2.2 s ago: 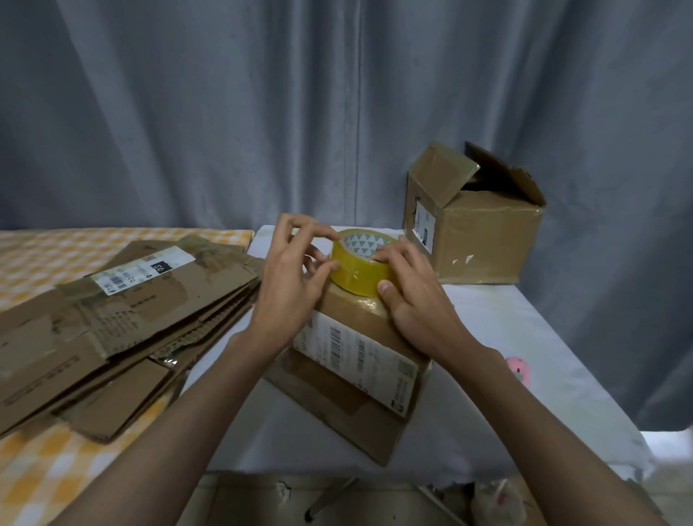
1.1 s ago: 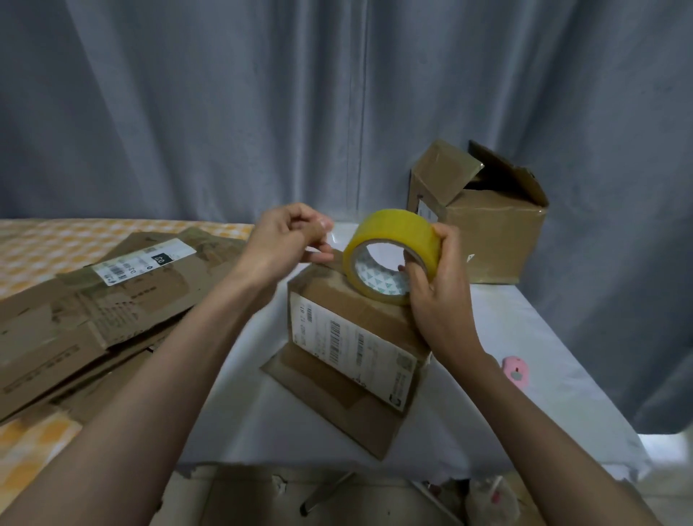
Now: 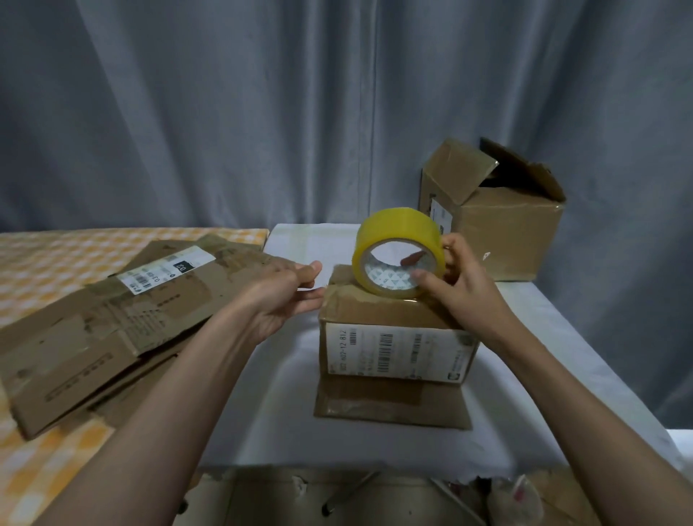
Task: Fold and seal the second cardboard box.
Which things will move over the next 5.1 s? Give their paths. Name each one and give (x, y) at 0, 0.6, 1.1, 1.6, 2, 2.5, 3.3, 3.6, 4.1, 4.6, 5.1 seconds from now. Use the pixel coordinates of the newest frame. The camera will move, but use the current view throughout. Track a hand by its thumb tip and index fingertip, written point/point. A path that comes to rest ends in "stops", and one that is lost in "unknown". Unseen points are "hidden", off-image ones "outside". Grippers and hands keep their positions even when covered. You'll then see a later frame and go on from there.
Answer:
small cardboard box with white shipping label: (395, 338) (395, 338) (395, 340) (401, 342) (405, 339) (400, 338) (361, 319) (344, 316) (343, 315) (345, 311) (348, 311)
yellow tape roll: (398, 253) (401, 261) (401, 260) (415, 262) (464, 261) (470, 265) (460, 319) (445, 328) (438, 344) (451, 348) (453, 348)
small pink box cutter: (544, 374) (544, 374) (544, 374) (544, 374) (544, 374) (544, 374) (544, 374) (544, 374) (543, 375) (542, 375) (482, 291)
left hand: (321, 265)/(316, 273) (319, 285)/(322, 289) (316, 287)/(318, 275) (394, 324)/(363, 258) (397, 321)/(377, 259) (432, 328)/(384, 255) (390, 319)/(391, 266) (387, 290)/(386, 261) (419, 293)/(390, 263) (459, 317)/(388, 265) (465, 319)/(392, 277)
right hand: (413, 272)/(421, 253) (418, 267)/(422, 247) (413, 274)/(422, 246) (435, 267)/(435, 253) (475, 271)/(478, 261) (489, 271)/(484, 255) (475, 328)/(476, 303) (456, 333)/(468, 314) (441, 351)/(456, 328) (534, 382)/(525, 365) (471, 295)/(468, 284)

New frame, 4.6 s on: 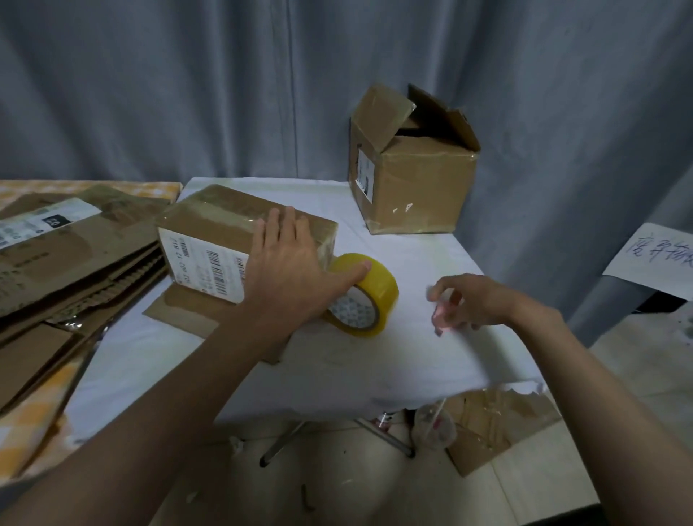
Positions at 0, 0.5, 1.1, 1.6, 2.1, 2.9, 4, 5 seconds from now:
yellow tape roll: (361, 295) (360, 295) (356, 292) (354, 291) (354, 289) (353, 290) (370, 281) (392, 278)
small pink box cutter: (445, 314) (377, 230) (351, 242) (388, 243) (409, 307) stops
left hand: (366, 262)/(299, 213) (369, 263)/(303, 226) (367, 261)/(304, 223) (366, 263)/(301, 221) (365, 260)/(300, 220) (324, 232)/(300, 227) (369, 240)/(366, 234) (349, 224)/(346, 232)
right hand: (441, 322)/(435, 308) (378, 240)/(373, 228) (356, 244)/(345, 238) (390, 248)/(386, 245) (373, 243)/(370, 250) (334, 251)/(329, 253) (365, 244)/(360, 240) (367, 251)/(370, 239)

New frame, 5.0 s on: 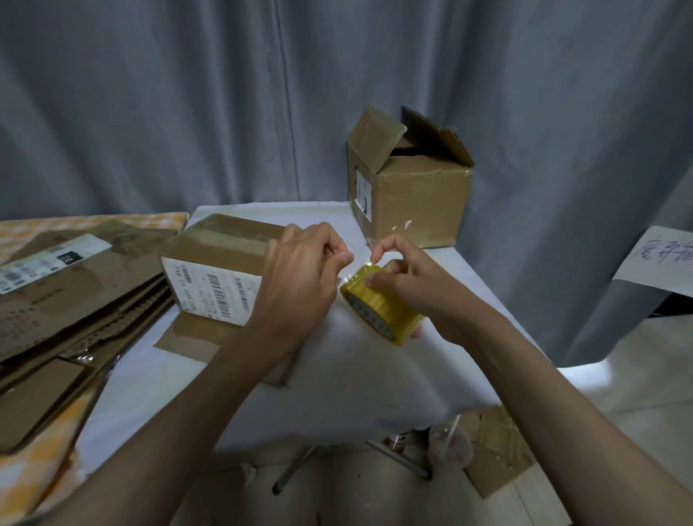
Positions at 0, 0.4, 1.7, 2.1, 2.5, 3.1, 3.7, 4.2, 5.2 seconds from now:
small cardboard box with white shipping label: (240, 287) (240, 287) (265, 316) (270, 318) (266, 322) (267, 316) (268, 323) stops
yellow tape roll: (381, 304) (374, 297) hidden (316, 280) (316, 280) (408, 231) (498, 248) (535, 280) (440, 355)
left hand: (345, 247)/(343, 256) (347, 253)/(346, 256) (322, 286)/(303, 245) (214, 277)/(208, 271) (203, 281)/(175, 253) (282, 227)/(288, 212) (392, 219)/(401, 208) (356, 214)/(366, 220) (317, 203)/(326, 205)
right hand: (365, 272)/(367, 260) (373, 277)/(373, 262) (339, 267)/(322, 242) (333, 260)/(333, 232) (352, 264)/(344, 236) (413, 257)/(399, 249) (422, 262)/(405, 244) (416, 239)/(418, 265) (371, 287)/(358, 302)

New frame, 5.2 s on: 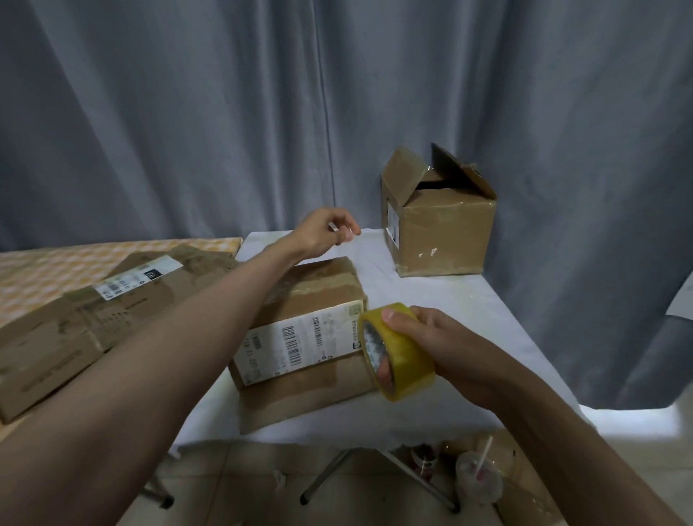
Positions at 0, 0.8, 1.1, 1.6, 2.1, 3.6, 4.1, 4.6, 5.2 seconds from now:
small cardboard box with white shipping label: (298, 331) (294, 332) (291, 326) (290, 325) (288, 325) (293, 326) (289, 326) (288, 326) (282, 322)
yellow tape roll: (395, 351) (389, 354) (384, 351) (375, 350) (373, 351) (391, 352) (387, 354) (407, 353) (374, 355)
small pink box cutter: hidden hidden (423, 337) (441, 311) (387, 302) hidden hidden hidden hidden
left hand: (347, 233)/(355, 235) (368, 291)/(367, 279) (377, 308)/(360, 270) (387, 314)/(359, 268) (386, 316)/(359, 268) (391, 315)/(363, 268) (374, 295)/(356, 288) (372, 309)/(365, 275) (382, 310)/(381, 316)
right hand: (382, 308)/(373, 320) (372, 320)/(367, 332) (414, 311)/(408, 330) (433, 317)/(434, 313) (389, 303)/(381, 298) (371, 312)/(366, 317) (374, 308)/(373, 310) (411, 309)/(406, 311) (390, 309)/(379, 284)

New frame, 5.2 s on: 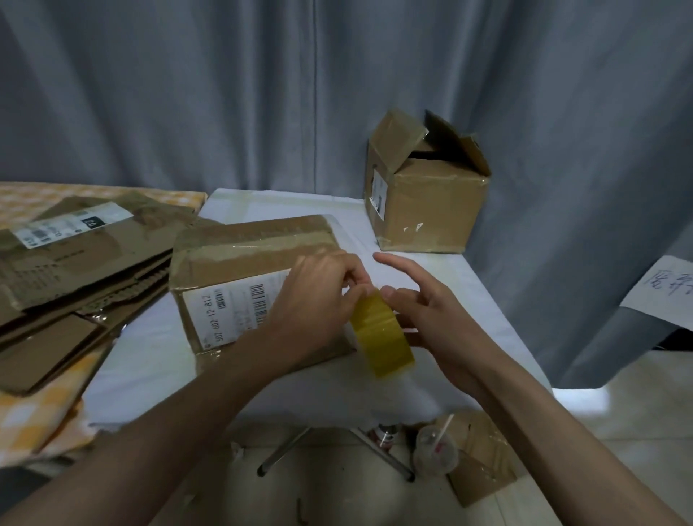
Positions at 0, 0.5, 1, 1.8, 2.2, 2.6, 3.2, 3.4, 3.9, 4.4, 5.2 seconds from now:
small cardboard box with white shipping label: (258, 287) (258, 287) (258, 287) (251, 298) (233, 304) (229, 306) (231, 306) (230, 306) (230, 306) (229, 307) (225, 309)
yellow tape roll: (381, 332) (395, 318) (397, 311) (445, 325) (460, 313) stops
left hand: (371, 282)/(370, 289) (368, 259)/(374, 268) (378, 267)/(372, 266) (338, 273)/(341, 243) (322, 305)/(331, 269) (317, 309)/(327, 272) (318, 312)/(324, 285) (319, 311)/(325, 284) (317, 308)/(324, 301) (315, 323)/(317, 311) (311, 326)/(289, 293)
right hand: (382, 282)/(371, 253) (382, 285)/(389, 273) (394, 283)/(402, 279) (418, 307)/(431, 297) (320, 229)/(309, 227) (324, 238)/(315, 239) (326, 244)/(321, 241) (327, 242)/(324, 245) (333, 262)/(326, 249) (321, 265)/(326, 258) (308, 248)/(300, 271)

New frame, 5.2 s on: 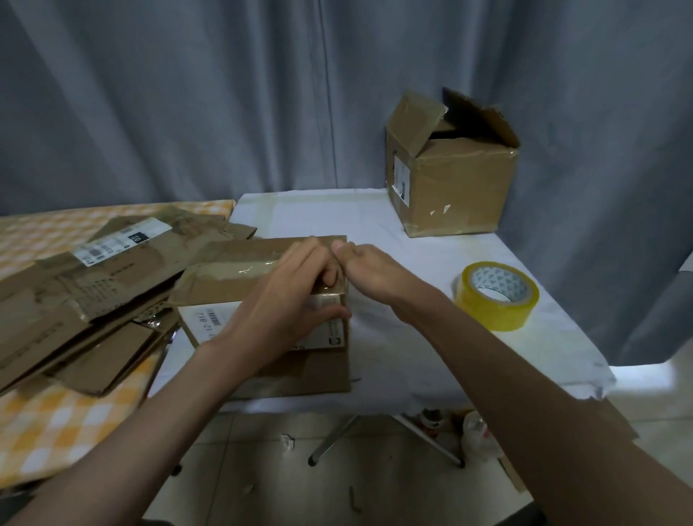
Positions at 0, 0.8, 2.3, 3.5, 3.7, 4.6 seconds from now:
small cardboard box with white shipping label: (265, 305) (275, 303) (313, 281) stops
yellow tape roll: (497, 295) (497, 295) (487, 302) (425, 276) (412, 290) (458, 323)
left hand: (348, 315)/(325, 284) (288, 312)/(290, 241) (332, 292)/(312, 247) (396, 242)/(391, 222) (380, 239)/(378, 233) (321, 243)/(312, 249)
right hand: (337, 239)/(331, 264) (346, 240)/(336, 258) (453, 288)/(477, 274) (401, 281)/(402, 256) (398, 290)/(400, 271) (411, 239)/(422, 270)

